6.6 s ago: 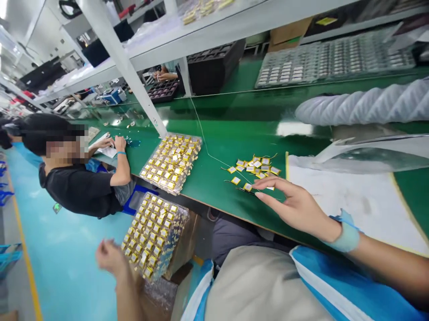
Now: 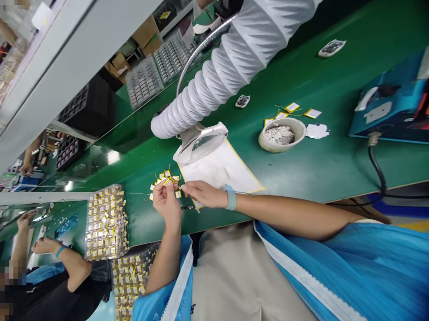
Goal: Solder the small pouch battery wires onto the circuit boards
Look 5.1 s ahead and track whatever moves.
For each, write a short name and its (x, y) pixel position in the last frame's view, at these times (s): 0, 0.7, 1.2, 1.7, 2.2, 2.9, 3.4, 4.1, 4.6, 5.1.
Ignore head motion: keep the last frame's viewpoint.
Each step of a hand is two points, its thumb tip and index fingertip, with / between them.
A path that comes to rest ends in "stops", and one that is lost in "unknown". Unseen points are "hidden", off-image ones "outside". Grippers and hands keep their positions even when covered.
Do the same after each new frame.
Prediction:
yellow-edged pouch batteries: hidden hidden hidden (119, 209) (180, 191) hidden hidden hidden hidden hidden
yellow-edged pouch batteries: hidden hidden hidden hidden hidden hidden (93, 220) (167, 193) hidden hidden
left hand: (169, 181)/(165, 181) (132, 199)/(132, 197) (107, 220)/(105, 223) (120, 207)/(121, 206) (180, 193)/(180, 189) (107, 209)/(104, 211) (101, 211)/(102, 211) (171, 193)/(170, 190) (96, 191)/(92, 192) (89, 188)/(83, 187)
right hand: (179, 185)/(188, 197) (185, 173)/(192, 178) (178, 182)/(196, 190) (173, 189)/(185, 197) (176, 186)/(186, 193) (181, 181)/(195, 189) (179, 180)/(194, 188) (177, 190)/(193, 196) stops

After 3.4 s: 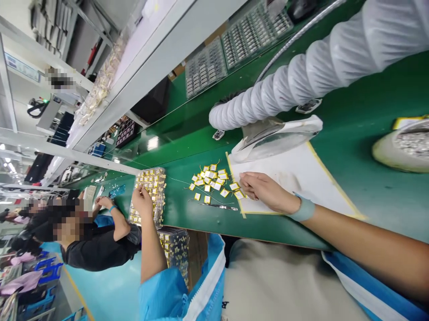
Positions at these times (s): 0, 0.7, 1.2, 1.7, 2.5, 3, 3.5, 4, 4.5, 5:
small housing with circuit board: (219, 135) (219, 135) (219, 135) (219, 135) (219, 135) (219, 135) (219, 135) (219, 135) (205, 138) (299, 173)
yellow-edged pouch batteries: (140, 190) (213, 184) hidden hidden hidden hidden hidden hidden hidden hidden
yellow-edged pouch batteries: hidden hidden hidden hidden (206, 184) (226, 172) (229, 178) (207, 172) hidden hidden
left hand: (147, 184)/(147, 184) (219, 185)/(215, 182) (145, 167)/(142, 167) (140, 163)/(136, 161) (205, 181)/(201, 177) (221, 166)/(217, 166) (228, 172)/(223, 171) (207, 167)/(202, 166) (204, 143)/(203, 136) (300, 182)/(287, 167)
right hand: (233, 174)/(249, 186) (229, 183)/(246, 194) (230, 179)/(242, 193) (228, 181)/(243, 194) (229, 184)/(235, 199) (232, 174)/(239, 186) (230, 181)/(234, 194) (228, 186)/(237, 195) (231, 199)/(244, 200) (244, 233)/(268, 236)

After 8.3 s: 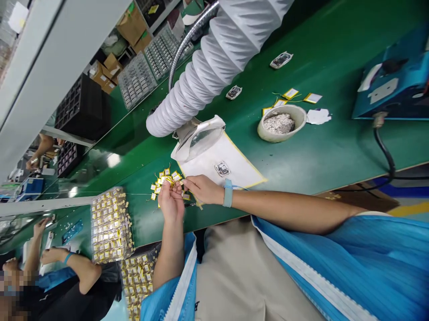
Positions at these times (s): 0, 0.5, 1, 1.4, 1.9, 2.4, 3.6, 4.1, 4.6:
yellow-edged pouch batteries: (178, 184) (178, 185) (156, 187) hidden hidden hidden hidden hidden hidden
left hand: (165, 177)/(171, 181) (171, 181)/(176, 184) (149, 181)/(150, 182) (187, 201)/(187, 196) (175, 197)/(172, 195) (162, 188)/(165, 187) (84, 239)/(85, 237) (88, 232)/(89, 231) (79, 229)/(80, 228)
right hand: (179, 181)/(187, 191) (177, 184)/(188, 194) (181, 180)/(188, 189) (186, 170)/(188, 175) (177, 184)/(194, 194) (177, 192)/(191, 199) (175, 194)/(195, 199) (179, 191)/(196, 198) (177, 193)/(193, 200)

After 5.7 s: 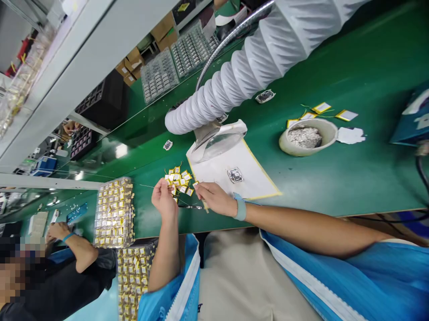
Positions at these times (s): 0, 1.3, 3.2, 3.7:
yellow-edged pouch batteries: hidden (112, 217) (165, 188) hidden
left hand: (168, 179)/(171, 178) (111, 207)/(105, 205) (164, 182)/(163, 179) unknown

